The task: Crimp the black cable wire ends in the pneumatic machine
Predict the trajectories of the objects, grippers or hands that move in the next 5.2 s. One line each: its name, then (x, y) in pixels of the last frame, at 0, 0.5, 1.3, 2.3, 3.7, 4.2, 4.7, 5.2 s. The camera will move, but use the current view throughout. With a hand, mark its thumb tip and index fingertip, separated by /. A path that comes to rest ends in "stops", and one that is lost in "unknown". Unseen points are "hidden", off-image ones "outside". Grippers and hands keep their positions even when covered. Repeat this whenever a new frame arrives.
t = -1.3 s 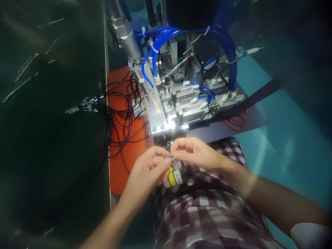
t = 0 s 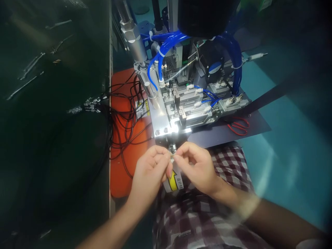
black cable with stripped wire ends: (121, 153) (122, 155) (122, 154) (119, 157) (115, 161) (116, 160) (115, 161) (117, 159)
left hand: (170, 152)/(169, 160) (172, 155)/(171, 161) (170, 155)/(169, 161) (172, 154)/(170, 162) (172, 152)/(170, 158) (174, 153)/(171, 159) (171, 154)/(171, 153) (166, 155)/(175, 150)
right hand: (174, 156)/(177, 160) (172, 158)/(176, 159) (171, 157)/(175, 158) (174, 154)/(177, 159) (173, 152)/(171, 148) (174, 152)/(174, 155) (177, 150)/(180, 156) (178, 144)/(182, 152)

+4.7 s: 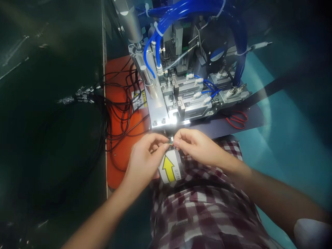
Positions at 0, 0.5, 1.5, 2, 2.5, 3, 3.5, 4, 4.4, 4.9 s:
left hand: (169, 145)/(169, 145) (163, 146)/(173, 141) (160, 147)/(171, 141) (158, 148)/(170, 141) (160, 147)/(171, 142) (161, 147)/(170, 141) (159, 147)/(171, 142) (162, 146)/(171, 142) stops
right hand: (175, 141)/(178, 148) (176, 136)/(180, 144) (171, 137)/(177, 143) (173, 136)/(176, 143) (174, 136)/(177, 141) (176, 137)/(177, 140) (174, 137)/(178, 142) (173, 136)/(178, 143) stops

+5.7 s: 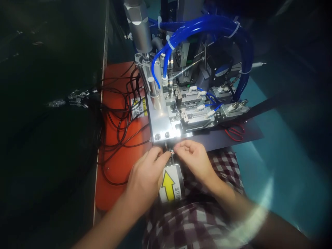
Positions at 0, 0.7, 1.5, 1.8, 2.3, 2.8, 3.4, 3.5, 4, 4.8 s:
black cable with stripped wire ends: (102, 166) (104, 165) (109, 164) (110, 165) (115, 162) (104, 168) (95, 170) (96, 170) (107, 164) (123, 155)
left hand: (160, 161)/(170, 154) (163, 162)/(170, 155) (163, 160)/(171, 154) (162, 160)/(169, 154) (158, 161)/(168, 154) (133, 177)/(137, 170) (114, 187)/(128, 163) (113, 181)/(129, 160) (120, 144)/(132, 134) (92, 187)/(104, 177)
right hand: (174, 147)/(175, 151) (174, 147)/(178, 155) (177, 147)/(180, 156) (180, 144)/(180, 154) (179, 145)/(179, 156) (177, 148)/(182, 157) (192, 149)/(186, 155) (201, 156)/(193, 161) (206, 179)/(201, 183) (185, 204)/(191, 212)

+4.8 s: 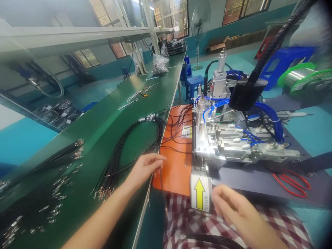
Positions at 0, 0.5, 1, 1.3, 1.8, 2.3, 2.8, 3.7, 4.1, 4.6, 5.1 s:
black cable with stripped wire ends: (160, 160) (175, 163) (171, 155) (174, 156) (177, 154) stops
left hand: (163, 161)/(165, 161) (184, 176)/(186, 176) (194, 174)/(195, 179) (209, 176)/(213, 170) (208, 172)/(212, 167) (207, 171)/(212, 167) (207, 168)/(209, 168) (208, 169)/(207, 171) (206, 168)/(203, 175) (206, 170)/(203, 176) (208, 174)/(204, 179)
right hand: (212, 196)/(217, 210) (195, 223)/(190, 211) (222, 172)/(217, 183) (215, 171)/(216, 181) (213, 168)/(212, 175) (211, 167)/(210, 174) (206, 172)/(207, 178) (209, 168)/(211, 174) (209, 168)/(211, 174) (208, 168)/(210, 174) (211, 176)/(211, 180)

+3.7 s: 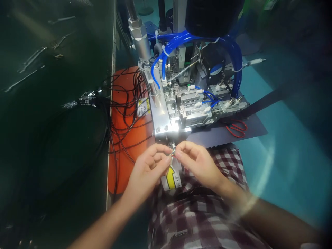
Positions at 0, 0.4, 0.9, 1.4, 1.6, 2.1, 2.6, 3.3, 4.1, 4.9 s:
left hand: (172, 155)/(172, 155) (170, 154)/(168, 162) (171, 156)/(169, 163) (174, 161)/(170, 166) (175, 164)/(170, 170) (177, 167)/(172, 173) (172, 157)/(169, 164) (170, 156)/(167, 163) (171, 157)/(167, 165) (173, 157)/(170, 159)
right hand: (174, 153)/(178, 158) (174, 153)/(177, 159) (172, 155)/(176, 159) (177, 161)/(178, 165) (178, 163)/(180, 167) (176, 161)/(179, 165) (175, 157)/(178, 160) (171, 156)/(175, 159) (172, 152)/(174, 158) (172, 154)/(178, 161)

